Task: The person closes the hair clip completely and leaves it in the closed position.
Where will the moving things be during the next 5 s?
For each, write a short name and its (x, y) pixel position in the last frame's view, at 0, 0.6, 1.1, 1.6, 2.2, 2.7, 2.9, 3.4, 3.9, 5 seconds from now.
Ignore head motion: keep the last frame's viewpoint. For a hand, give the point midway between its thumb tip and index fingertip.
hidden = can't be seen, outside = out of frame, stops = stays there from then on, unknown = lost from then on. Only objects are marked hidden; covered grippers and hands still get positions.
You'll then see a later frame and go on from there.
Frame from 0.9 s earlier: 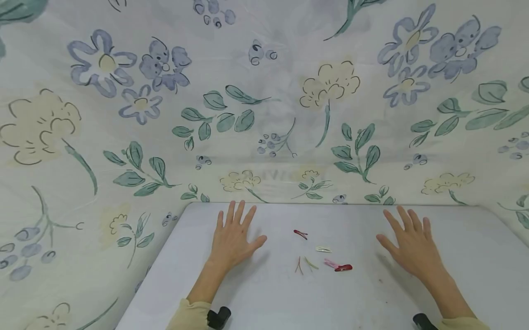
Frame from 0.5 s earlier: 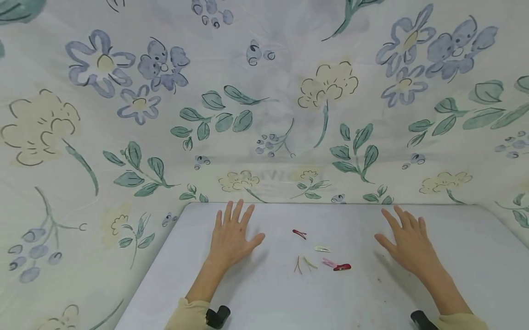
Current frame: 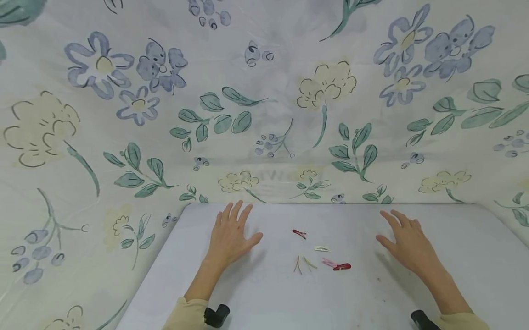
left hand: (243, 217) (244, 214) (251, 214) (255, 217) (264, 219) (268, 222) (269, 222) (273, 224) (275, 224) (283, 231)
right hand: (364, 224) (361, 221) (351, 220) (329, 226) (308, 227) (301, 229) (298, 230) (293, 233) stops

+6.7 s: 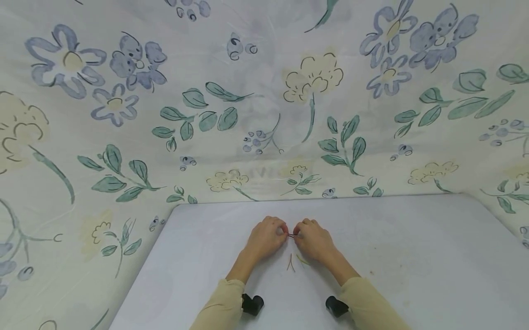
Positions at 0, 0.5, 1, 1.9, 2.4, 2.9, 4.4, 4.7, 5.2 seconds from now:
small dark red snap hair clip: (291, 236) (294, 233) (297, 230) (299, 232) (299, 234) (300, 233) (300, 228) stops
left hand: (273, 233) (276, 231) (279, 229) (282, 231) (284, 234) (282, 232) (284, 228) stops
right hand: (282, 236) (285, 234) (288, 230) (289, 230) (291, 228) (289, 233) (294, 228) stops

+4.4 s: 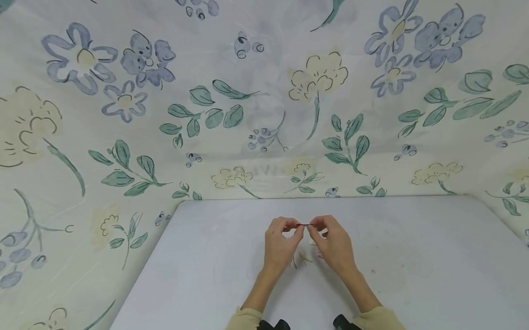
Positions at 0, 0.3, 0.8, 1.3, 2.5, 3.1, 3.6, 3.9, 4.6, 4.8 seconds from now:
small dark red snap hair clip: (303, 225) (304, 222) (304, 223) (303, 222) (305, 222) (301, 218) (300, 210) (298, 202) (296, 215) (295, 222)
left hand: (287, 224) (287, 222) (287, 223) (287, 221) (287, 220) (285, 217) (283, 209) (282, 204) (278, 216) (277, 223)
right hand: (297, 225) (297, 222) (296, 222) (295, 223) (296, 222) (292, 218) (290, 212) (288, 205) (287, 217) (286, 224)

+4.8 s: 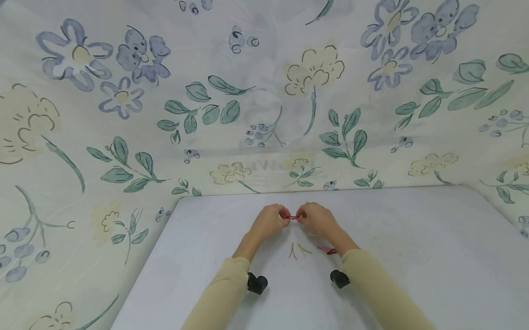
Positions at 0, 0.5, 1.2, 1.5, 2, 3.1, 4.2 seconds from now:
left hand: (276, 218) (275, 226) (275, 226) (276, 225) (281, 219) (299, 230) (297, 233)
right hand: (285, 219) (284, 225) (284, 225) (285, 224) (291, 220) (307, 230) (307, 236)

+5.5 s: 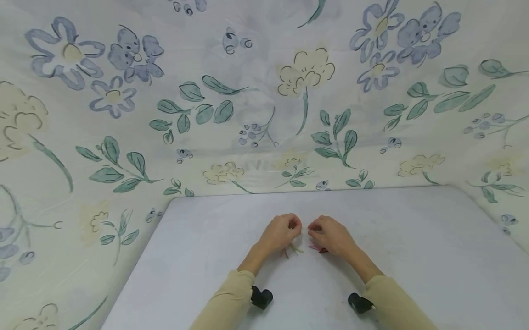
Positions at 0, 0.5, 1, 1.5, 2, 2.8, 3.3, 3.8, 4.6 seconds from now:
cream snap hair clip: (305, 228) (301, 220) (298, 213) (298, 217) (296, 225) (297, 225) (299, 227) (301, 230) (298, 226)
left hand: (286, 226) (282, 219) (279, 213) (279, 218) (277, 226) (279, 227) (281, 228) (283, 231) (281, 226)
right hand: (295, 230) (291, 220) (288, 212) (288, 217) (288, 226) stops

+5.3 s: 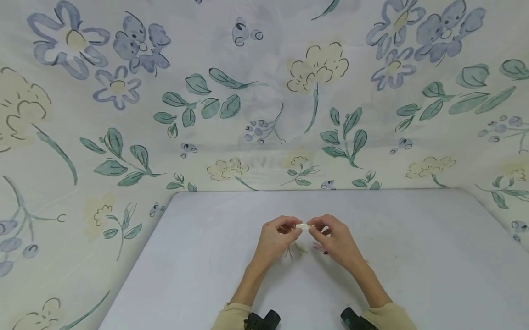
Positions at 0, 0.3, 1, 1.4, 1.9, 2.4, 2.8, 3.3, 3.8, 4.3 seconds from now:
cream snap hair clip: (303, 226) (305, 224) (317, 210) (320, 202) (322, 208) (321, 219) stops
left hand: (287, 225) (288, 223) (299, 210) (303, 201) (303, 208) (302, 218) stops
right hand: (296, 226) (297, 224) (308, 210) (312, 202) (313, 209) (312, 220) stops

